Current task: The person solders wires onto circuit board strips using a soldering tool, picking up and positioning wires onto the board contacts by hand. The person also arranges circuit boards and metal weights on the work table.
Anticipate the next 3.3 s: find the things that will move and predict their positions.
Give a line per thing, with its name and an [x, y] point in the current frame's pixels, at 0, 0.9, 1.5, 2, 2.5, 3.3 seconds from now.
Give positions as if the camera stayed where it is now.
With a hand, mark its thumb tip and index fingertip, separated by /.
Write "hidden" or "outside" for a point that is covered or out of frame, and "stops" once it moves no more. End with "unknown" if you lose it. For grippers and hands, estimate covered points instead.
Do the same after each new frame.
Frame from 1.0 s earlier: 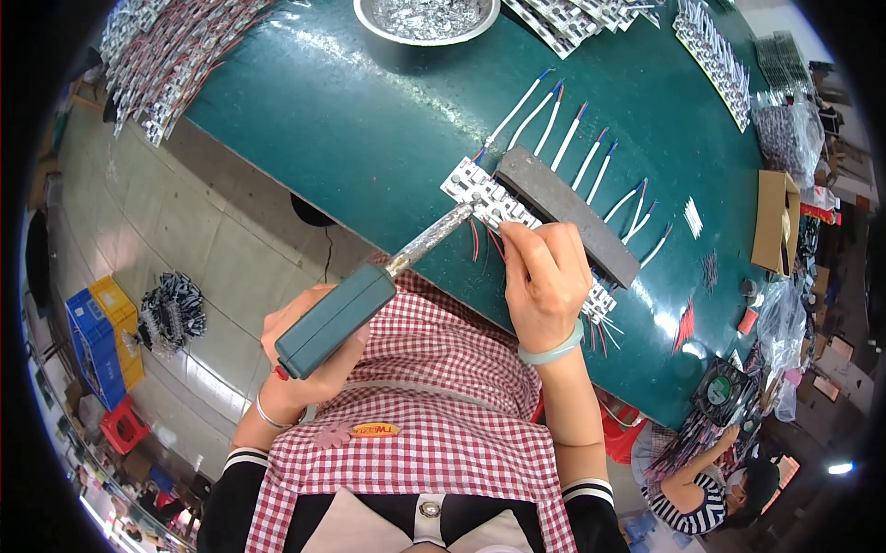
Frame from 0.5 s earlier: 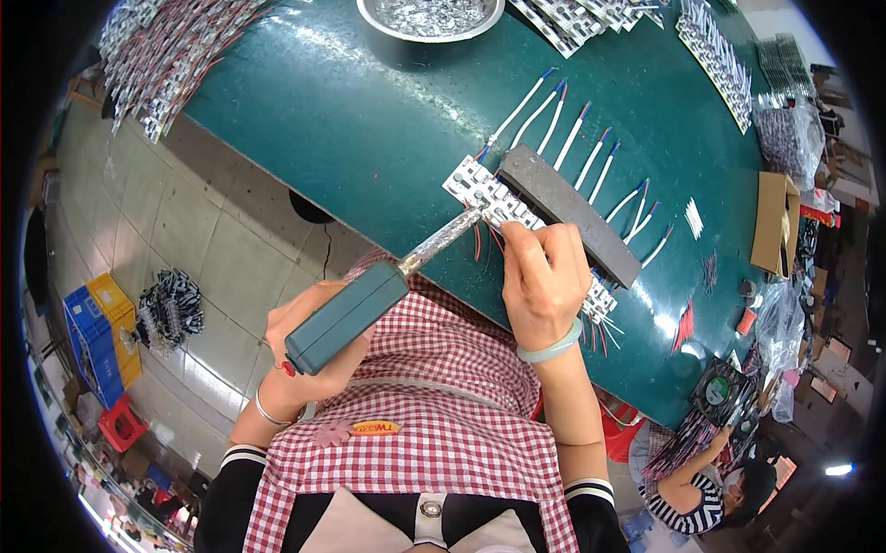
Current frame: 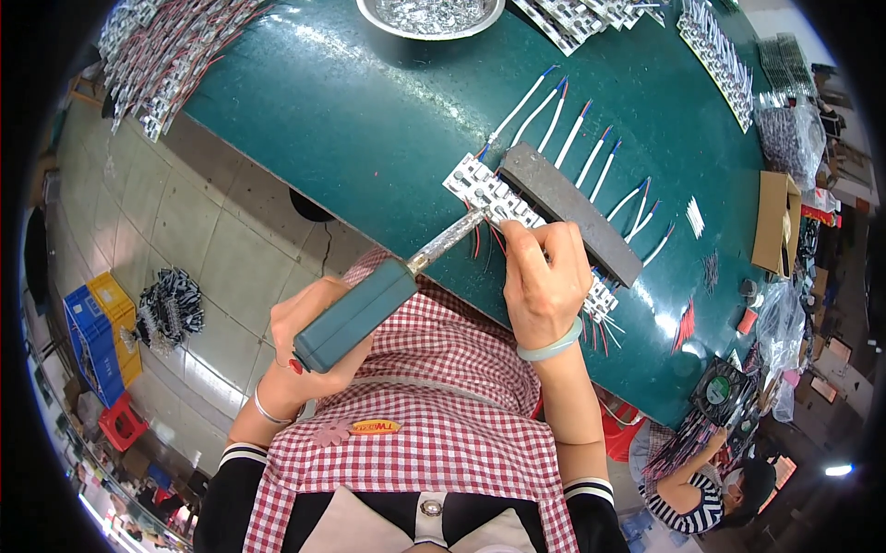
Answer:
soldering iron with dark green handle: [382, 288] [353, 288] [356, 280] [367, 277] [346, 283] [333, 278]
left hand: [366, 321]/[362, 302] [352, 322]/[347, 300] [346, 316]/[341, 295] [351, 316]/[345, 293] [345, 317]/[339, 298] [338, 312]/[331, 293]
right hand: [513, 246]/[508, 226] [548, 260]/[547, 241] [501, 222]/[498, 205] [495, 225]/[493, 206] [497, 217]/[493, 204] [486, 218]/[489, 205]

